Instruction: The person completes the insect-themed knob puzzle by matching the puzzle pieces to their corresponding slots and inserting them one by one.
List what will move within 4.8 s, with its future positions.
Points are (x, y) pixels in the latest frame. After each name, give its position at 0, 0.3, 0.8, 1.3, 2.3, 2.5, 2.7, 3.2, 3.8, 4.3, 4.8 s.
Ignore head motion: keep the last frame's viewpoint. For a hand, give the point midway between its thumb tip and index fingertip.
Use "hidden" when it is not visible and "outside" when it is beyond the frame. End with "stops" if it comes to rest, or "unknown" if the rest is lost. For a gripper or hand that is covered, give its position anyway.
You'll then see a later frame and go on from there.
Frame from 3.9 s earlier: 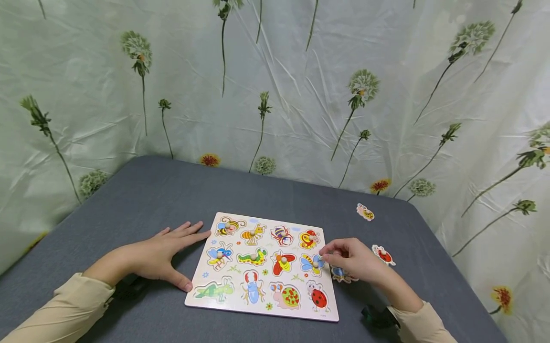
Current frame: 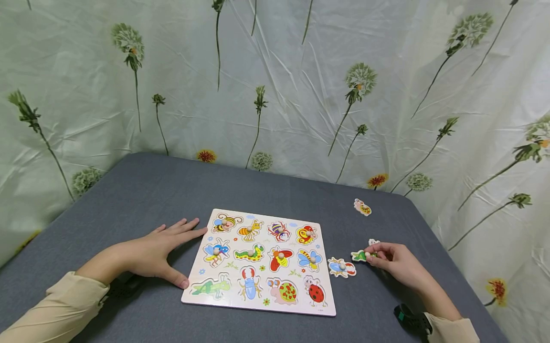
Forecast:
green grasshopper puzzle piece: (363, 255) (362, 253) (355, 251) (338, 252) (291, 255) (280, 256) (271, 258) (250, 268) (228, 276) (215, 286) (209, 287)
right hand: (364, 258) (362, 256) (355, 254) (338, 254) (292, 260) (281, 261) (273, 264) (250, 272) (228, 279) (215, 287) (209, 290)

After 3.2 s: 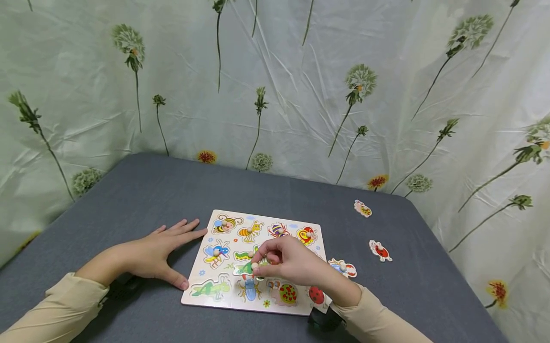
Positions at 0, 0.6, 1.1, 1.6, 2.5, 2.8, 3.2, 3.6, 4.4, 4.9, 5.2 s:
green grasshopper puzzle piece: (250, 269) (228, 278) (215, 287) (209, 289) stops
right hand: (250, 273) (228, 280) (215, 288) (208, 292) (207, 293) (207, 293) (212, 291) (222, 291) (250, 276) (272, 267) (288, 265)

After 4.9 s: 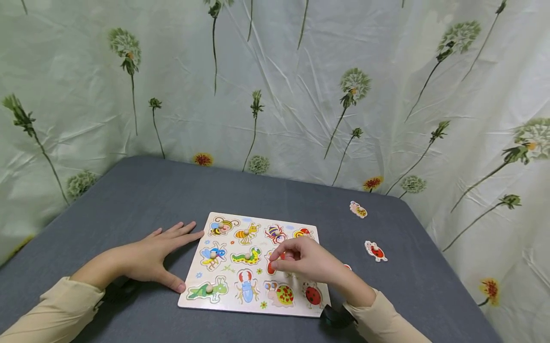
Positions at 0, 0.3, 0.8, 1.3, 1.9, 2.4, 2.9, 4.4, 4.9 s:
right hand: (269, 268) (285, 266) (310, 263) (320, 259) (327, 260) (331, 267) (336, 275) (334, 263) (334, 263)

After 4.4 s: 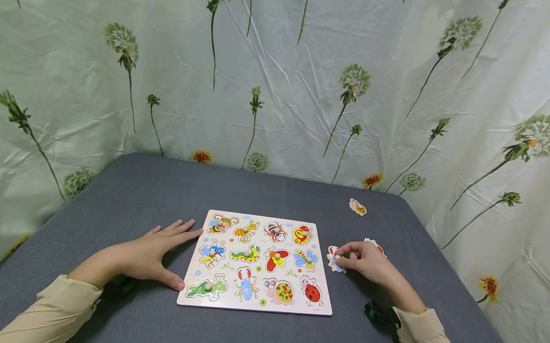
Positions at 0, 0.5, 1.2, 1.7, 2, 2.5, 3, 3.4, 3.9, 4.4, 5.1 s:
blue stag beetle puzzle piece: (337, 258) (337, 259) (334, 255) (324, 253) (316, 253) (307, 250) (292, 255) (275, 258) (257, 264) (248, 278) (246, 285)
right hand: (334, 261) (333, 261) (331, 258) (321, 254) (315, 254) (304, 254) (290, 258) (274, 262) (255, 270) (245, 281) (242, 289)

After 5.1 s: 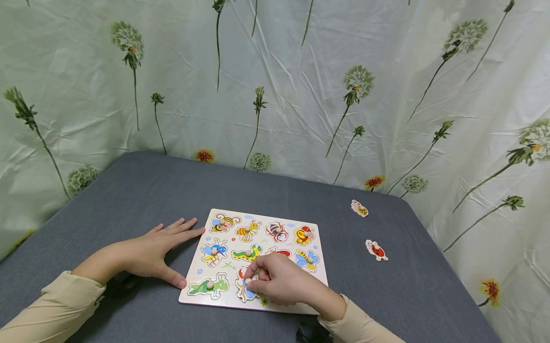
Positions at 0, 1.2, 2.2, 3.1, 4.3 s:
right hand: (244, 288) (244, 290) (273, 252) (332, 207) (357, 207)

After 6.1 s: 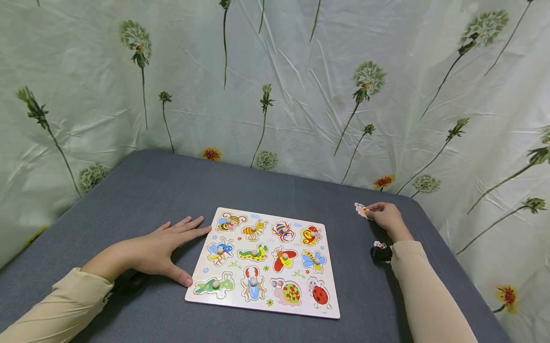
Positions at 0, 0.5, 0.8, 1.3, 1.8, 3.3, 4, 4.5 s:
pink and yellow snail puzzle piece: (363, 211) (363, 210) (363, 210) (364, 211) (359, 212) (340, 221) (328, 232) (317, 242)
right hand: (366, 214) (366, 215) (367, 215) (368, 216) (364, 215) (343, 223) (331, 233) (321, 245)

